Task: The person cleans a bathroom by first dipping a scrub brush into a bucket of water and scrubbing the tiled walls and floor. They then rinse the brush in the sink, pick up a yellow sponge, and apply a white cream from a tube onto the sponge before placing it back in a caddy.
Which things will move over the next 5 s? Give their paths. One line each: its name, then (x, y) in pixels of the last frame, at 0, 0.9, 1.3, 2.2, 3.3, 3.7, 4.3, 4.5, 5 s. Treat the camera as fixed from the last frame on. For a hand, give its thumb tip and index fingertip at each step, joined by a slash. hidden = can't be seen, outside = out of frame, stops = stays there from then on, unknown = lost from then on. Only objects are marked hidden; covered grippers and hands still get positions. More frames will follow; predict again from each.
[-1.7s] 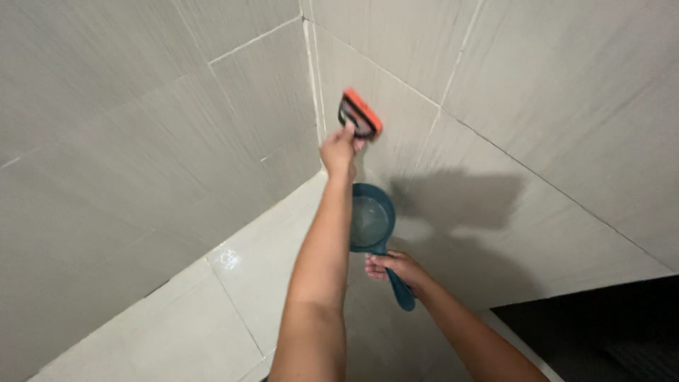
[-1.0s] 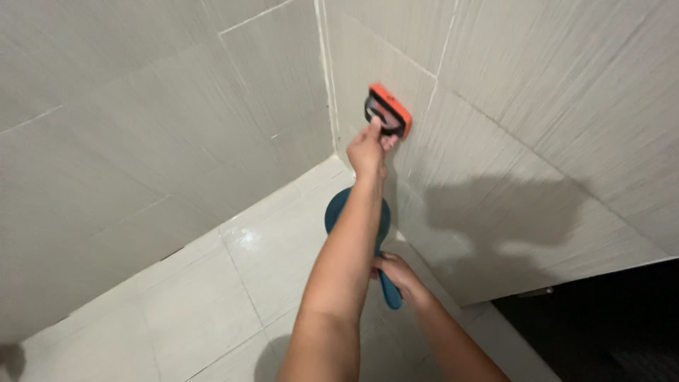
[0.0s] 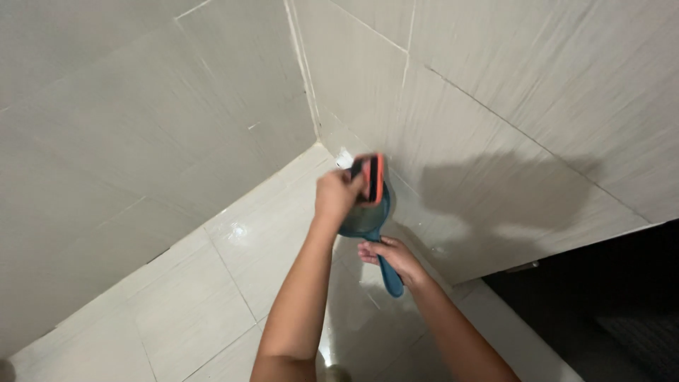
orange and black scrub brush: (369, 178) (398, 111) (395, 149) (433, 190) (365, 226) (365, 227) (403, 194) (423, 239) (382, 184)
teal plastic water dipper: (366, 216) (363, 217) (367, 214) (360, 231) (367, 242) (364, 237) (354, 238) (350, 272) (347, 263)
left hand: (365, 176)/(353, 186) (384, 119)/(388, 126) (385, 156)/(392, 158) (423, 202)/(424, 198) (365, 228)/(358, 226) (365, 230)/(358, 229) (391, 199)/(395, 204) (412, 246)/(418, 244) (372, 192)/(378, 198)
right hand: (364, 244)/(363, 242) (363, 250)/(365, 248) (373, 247)/(372, 245) (362, 261)/(362, 261) (363, 271)/(364, 267) (362, 269)/(363, 264) (371, 290)/(367, 279) (366, 289)/(363, 280) (355, 297)/(353, 302)

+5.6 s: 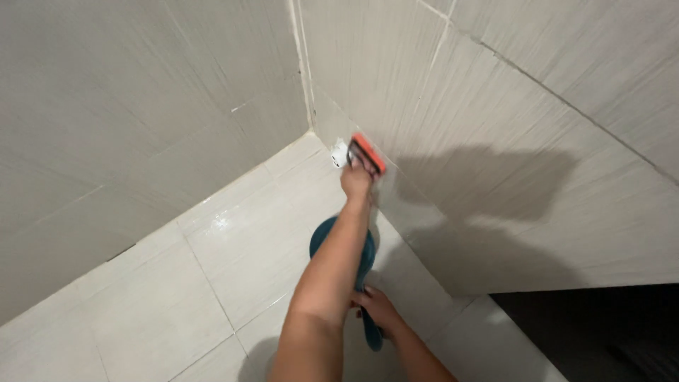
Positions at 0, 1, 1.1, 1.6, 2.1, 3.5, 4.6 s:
orange and black scrub brush: (366, 156) (355, 165) (359, 167) (341, 163) (348, 161) (348, 231) (303, 241)
teal plastic water dipper: (347, 257) (353, 250) (359, 252) (357, 269) (359, 264) (348, 247) (297, 259)
left hand: (356, 160)/(367, 169) (342, 168)/(344, 167) (344, 168)/(349, 168) (327, 164)/(336, 162) (334, 164)/(344, 169) (339, 236)/(338, 238) (296, 244)/(297, 248)
right hand: (347, 289)/(345, 293) (349, 293)/(349, 293) (356, 289)/(359, 293) (361, 310)/(358, 310) (356, 305)/(359, 309) (353, 283)/(363, 294) (324, 292)/(335, 298)

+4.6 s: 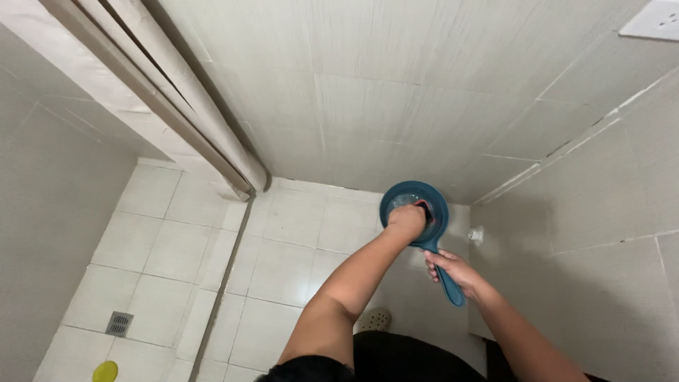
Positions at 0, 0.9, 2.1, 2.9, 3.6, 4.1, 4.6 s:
orange and black scrub brush: (422, 213) (338, 244) (220, 351) (136, 362) (136, 327) (132, 335) (98, 372)
teal plastic water dipper: (418, 223) (346, 259) (234, 358) (140, 378) (132, 341) (129, 349) (108, 376)
left hand: (417, 213)/(414, 216) (346, 255)/(340, 245) (219, 361)/(228, 345) (132, 376)/(141, 362) (147, 334)/(144, 328) (138, 343)/(137, 338) (108, 375)/(107, 366)
right hand: (424, 253)/(428, 260) (368, 282)/(376, 284) (262, 370)/(273, 371) (169, 377)/(187, 378) (161, 332)/(176, 331) (156, 342)/(174, 340) (134, 375)/(151, 374)

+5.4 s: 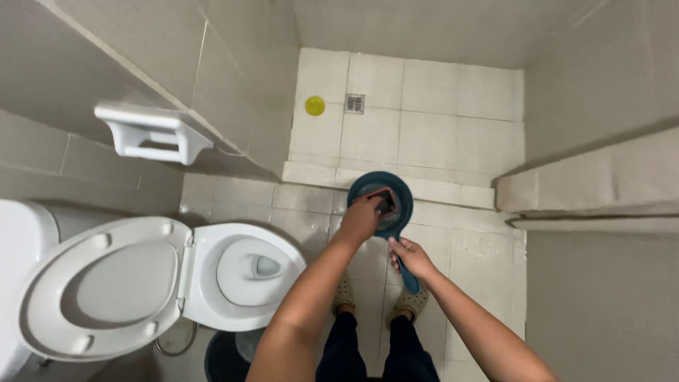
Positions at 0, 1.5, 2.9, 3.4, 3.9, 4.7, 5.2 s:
orange and black scrub brush: (381, 202) (338, 181) (307, 172) (341, 171) (345, 179) (382, 177) (399, 183)
teal plastic water dipper: (383, 213) (369, 178) (364, 178) (388, 182) (390, 205) (401, 210) (409, 210)
left hand: (380, 212)/(381, 201) (339, 185)/(336, 176) (307, 175)/(308, 172) (340, 175)/(338, 164) (343, 184)/(343, 172) (381, 182)/(384, 170) (394, 188)/(400, 178)
right hand: (389, 238)/(389, 248) (373, 192)/(374, 202) (370, 192)/(372, 201) (390, 197)/(388, 207) (394, 221)/(392, 230) (401, 224)/(397, 233) (406, 224)/(401, 232)

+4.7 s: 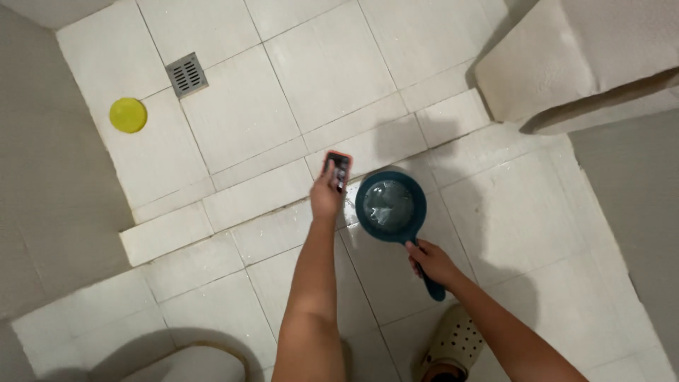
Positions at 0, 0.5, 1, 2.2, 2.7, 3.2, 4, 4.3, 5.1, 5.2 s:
orange and black scrub brush: (336, 171) (368, 165) (387, 154) (390, 146) (422, 189) (494, 266) outside (484, 330) (475, 352) (492, 364)
teal plastic water dipper: (394, 214) (408, 206) (423, 204) (449, 202) (447, 233) (491, 288) (513, 368) outside outside outside
left hand: (339, 180)/(333, 158) (364, 176)/(366, 156) (382, 166)/(386, 144) (387, 154)/(390, 136) (414, 201)/(407, 184) (485, 282)/(483, 262) outside/(521, 353) (487, 343)/(445, 307) outside/(456, 318) outside/(455, 308)
right hand: (407, 242)/(407, 257) (416, 236)/(411, 248) (427, 231)/(421, 248) (450, 234)/(443, 240) (453, 276)/(442, 281) (499, 350)/(478, 353) outside outside outside outside

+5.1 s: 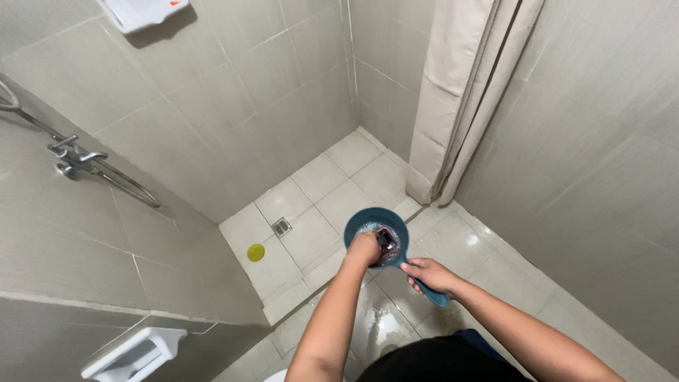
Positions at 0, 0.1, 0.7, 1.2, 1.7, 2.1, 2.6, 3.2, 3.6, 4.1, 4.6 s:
orange and black scrub brush: (383, 242) (385, 241) (387, 223) (389, 252) (365, 336) outside outside outside outside outside outside
teal plastic water dipper: (381, 244) (384, 244) (392, 234) (398, 255) (371, 347) outside outside outside outside outside outside
left hand: (381, 247)/(380, 239) (377, 244)/(377, 236) (388, 232)/(384, 220) (392, 265)/(384, 251) (374, 351)/(360, 336) outside outside outside outside outside outside
right hand: (401, 266)/(400, 273) (406, 267)/(403, 271) (422, 255)/(416, 255) (434, 266)/(437, 269) (414, 340)/(410, 343) outside outside outside outside outside outside

